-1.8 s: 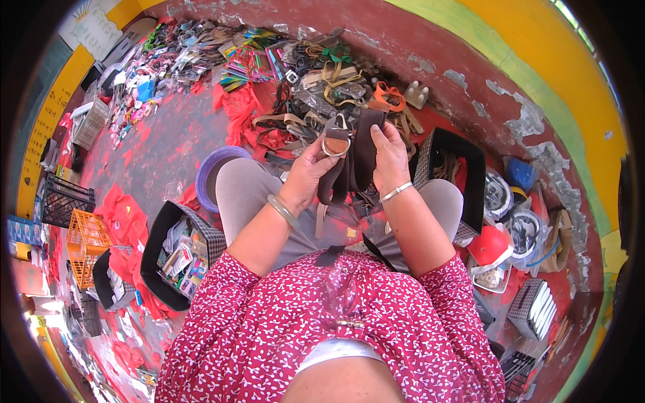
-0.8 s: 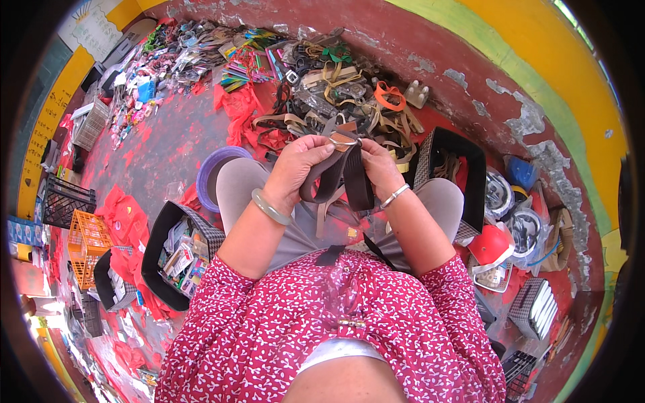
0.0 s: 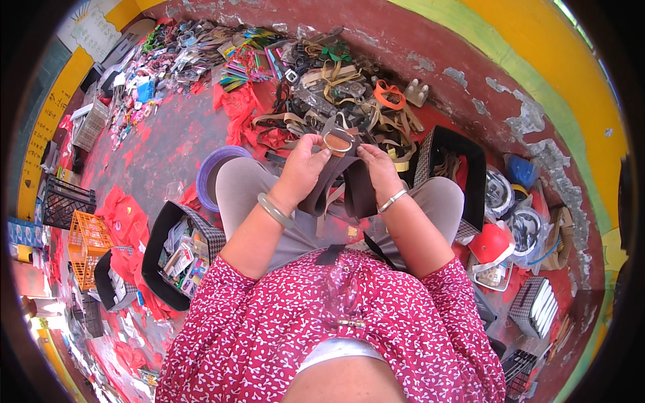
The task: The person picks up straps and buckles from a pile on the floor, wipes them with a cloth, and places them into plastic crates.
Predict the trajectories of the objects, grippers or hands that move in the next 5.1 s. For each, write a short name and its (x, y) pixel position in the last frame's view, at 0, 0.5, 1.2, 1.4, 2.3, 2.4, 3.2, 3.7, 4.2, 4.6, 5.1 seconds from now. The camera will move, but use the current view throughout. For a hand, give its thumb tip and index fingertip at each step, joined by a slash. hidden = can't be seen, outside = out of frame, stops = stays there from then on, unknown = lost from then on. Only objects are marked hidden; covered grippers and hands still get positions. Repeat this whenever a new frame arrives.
brown belt with metal D-rings: (339, 169) (333, 171) (340, 161) (348, 164) (342, 189) (341, 190) (336, 171) (340, 165) (343, 160) (328, 144) (326, 149)
left hand: (327, 149)/(326, 141) (314, 144)/(307, 137) (322, 136)/(324, 133) (337, 153)/(337, 147) (341, 178)/(346, 165) (342, 178)/(344, 170) (329, 146)/(329, 142) (340, 141)/(337, 129) (345, 137)/(354, 143) (317, 129)/(327, 126) (312, 134)/(336, 132)
right hand: (359, 147)/(351, 145) (348, 155)/(345, 146) (360, 155)/(357, 147) (365, 145)/(360, 139) (349, 165)/(348, 162) (350, 165)/(348, 163) (351, 154)/(340, 146) (355, 145)/(341, 139) (348, 144)/(343, 134) (349, 153)/(344, 145) (340, 164)/(340, 157)

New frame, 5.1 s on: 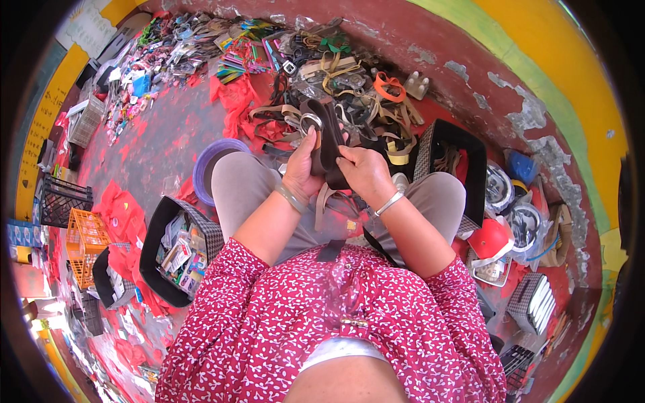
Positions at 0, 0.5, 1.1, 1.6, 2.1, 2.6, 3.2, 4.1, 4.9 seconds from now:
brown belt with metal D-rings: (326, 143) (325, 152) (340, 151) (337, 150) (339, 146) (361, 148) (487, 172) (446, 202) (448, 215)
left hand: (311, 127)/(336, 125) (307, 141)/(336, 127) (333, 149)/(347, 144) (330, 146)/(340, 138) (337, 140)/(341, 134) (367, 156)/(367, 139) (351, 122)/(356, 122) (351, 143)/(353, 143) (352, 146)/(354, 146)
right hand: (341, 159)/(340, 151) (345, 154)/(347, 151) (357, 137)/(353, 141) (354, 143)/(352, 146) (344, 152)/(339, 139) (365, 143)/(363, 141) (490, 161)/(488, 160) (443, 205)/(449, 205) (454, 206)/(453, 210)

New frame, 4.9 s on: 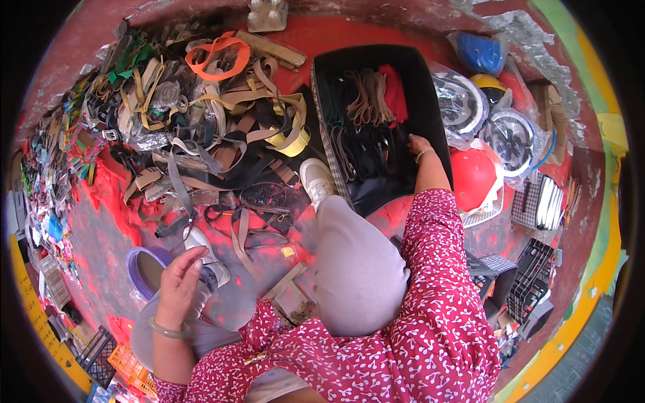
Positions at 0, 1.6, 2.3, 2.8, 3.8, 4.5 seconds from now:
left hand: (199, 265)/(202, 252) (214, 331)/(210, 323) (213, 313)/(210, 302) (213, 334)/(209, 320) (210, 331)/(207, 317) (183, 316)/(176, 291)
right hand: (401, 137)/(403, 137) (218, 171)/(222, 169) (241, 274)/(238, 263) (219, 167)/(211, 147) (281, 247)/(281, 242) (183, 105)/(183, 72)

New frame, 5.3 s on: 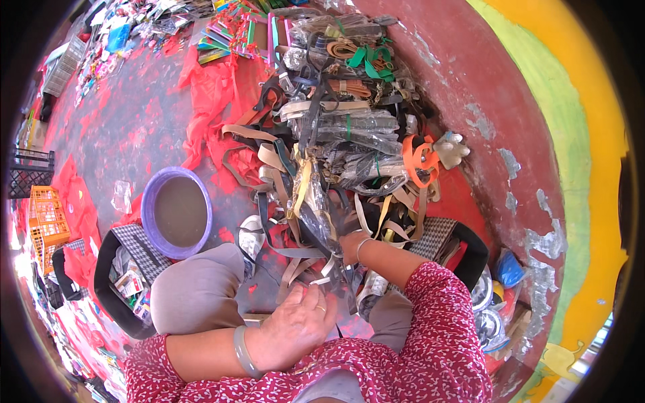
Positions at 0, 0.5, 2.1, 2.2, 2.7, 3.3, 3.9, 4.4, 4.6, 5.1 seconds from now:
black belt with metal D-rings: hidden hidden hidden (389, 112) (389, 112) (389, 112) (380, 119) (374, 130) (357, 162) (361, 279)
plastic-wrapped belt bundle with green tie: (351, 128) (347, 127) (339, 185) stops
pale belt in clear plastic sleeve: hidden hidden hidden hidden (382, 139) (321, 176) (320, 221) stops
left hand: (317, 322)/(331, 300) (316, 312)/(328, 288) (315, 295)/(326, 273) (313, 286)/(321, 263) (312, 283)/(323, 260) (311, 305)/(323, 278) (315, 292)/(327, 267) (310, 281)/(322, 257) (312, 301)/(323, 278) (316, 347)/(321, 337)
right hand: (347, 260)/(347, 245) (374, 133)/(382, 106) (383, 132)/(387, 132) (383, 133)/(396, 128) (395, 117)/(388, 122) (333, 186)/(325, 178) (390, 125)/(388, 111) (378, 134)/(378, 128) (374, 187)/(370, 185) (374, 272)/(376, 263)

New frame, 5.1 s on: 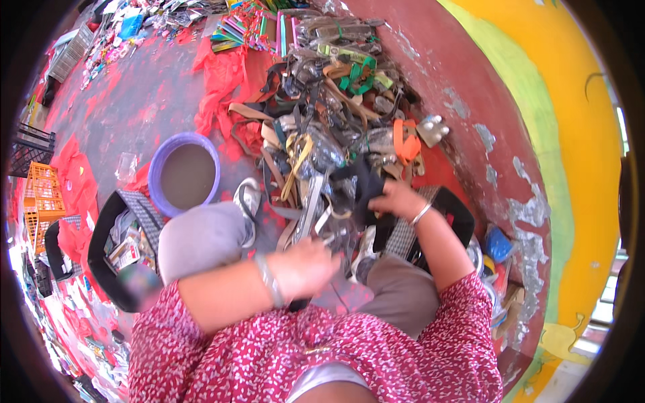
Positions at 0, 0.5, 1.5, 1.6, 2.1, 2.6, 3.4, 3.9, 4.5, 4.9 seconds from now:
black belt with metal D-rings: (363, 186) (401, 202) (394, 217) (400, 218) (381, 211) (359, 223) (296, 149) (279, 168) (287, 174) (277, 196)
gray wiping cloth: hidden hidden hidden hidden hidden hidden hidden hidden (373, 341) (359, 331)
left hand: (323, 273)/(327, 262) (359, 151)/(371, 158) (369, 235)/(362, 225) (361, 229)/(354, 220) (379, 164)/(385, 172) (364, 138)/(377, 138) (145, 70)/(163, 57) (233, 54)/(241, 45) (273, 86)/(283, 81) (248, 114)/(260, 103)
right hand: (371, 206)/(372, 201) (414, 173)/(406, 160) (464, 154)/(454, 142) (470, 158)/(462, 149) (380, 173)/(373, 153) (342, 206)/(336, 213) (400, 180)/(398, 182) (487, 343)/(483, 338) (372, 355)/(373, 352) (370, 329)/(373, 332)

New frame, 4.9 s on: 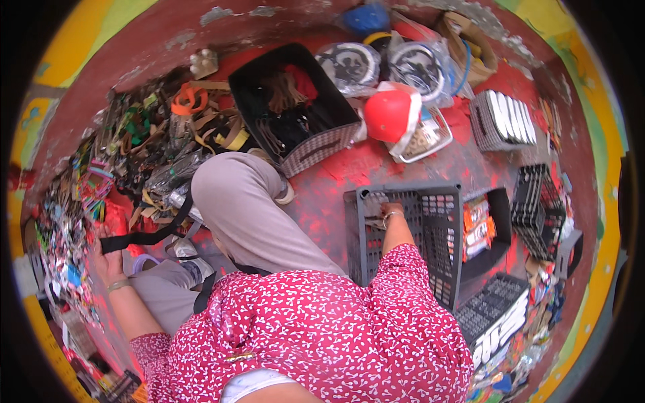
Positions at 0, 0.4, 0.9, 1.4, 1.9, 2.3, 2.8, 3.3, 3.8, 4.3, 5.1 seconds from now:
black belt with metal D-rings: (156, 235) (153, 237) (127, 233) (95, 237) (87, 210) (100, 191) (92, 213) (92, 200) (92, 201) (90, 216) (89, 246)
gray wiping cloth: (377, 217) (377, 213) (428, 184) (88, 179) (102, 210) (119, 210) (100, 189) (110, 214) (111, 216) (111, 226) (141, 231)
left hand: (96, 235)/(97, 224) (101, 230)/(102, 219) (86, 223)/(92, 206) (67, 231)/(68, 210) (78, 210)/(79, 194) (95, 192)/(100, 180) (76, 209)/(80, 194) (91, 202)/(97, 188) (83, 199)/(96, 188) (73, 213)/(84, 199) (60, 256)/(63, 243)
right hand: (380, 205)/(391, 203) (374, 205)/(383, 205) (452, 179)/(445, 164) (81, 137)/(76, 145) (95, 204)/(93, 191) (111, 202)/(108, 196) (94, 182)/(92, 182) (97, 205)/(98, 206) (101, 212)/(104, 213) (102, 220)/(103, 223) (141, 230)/(149, 229)

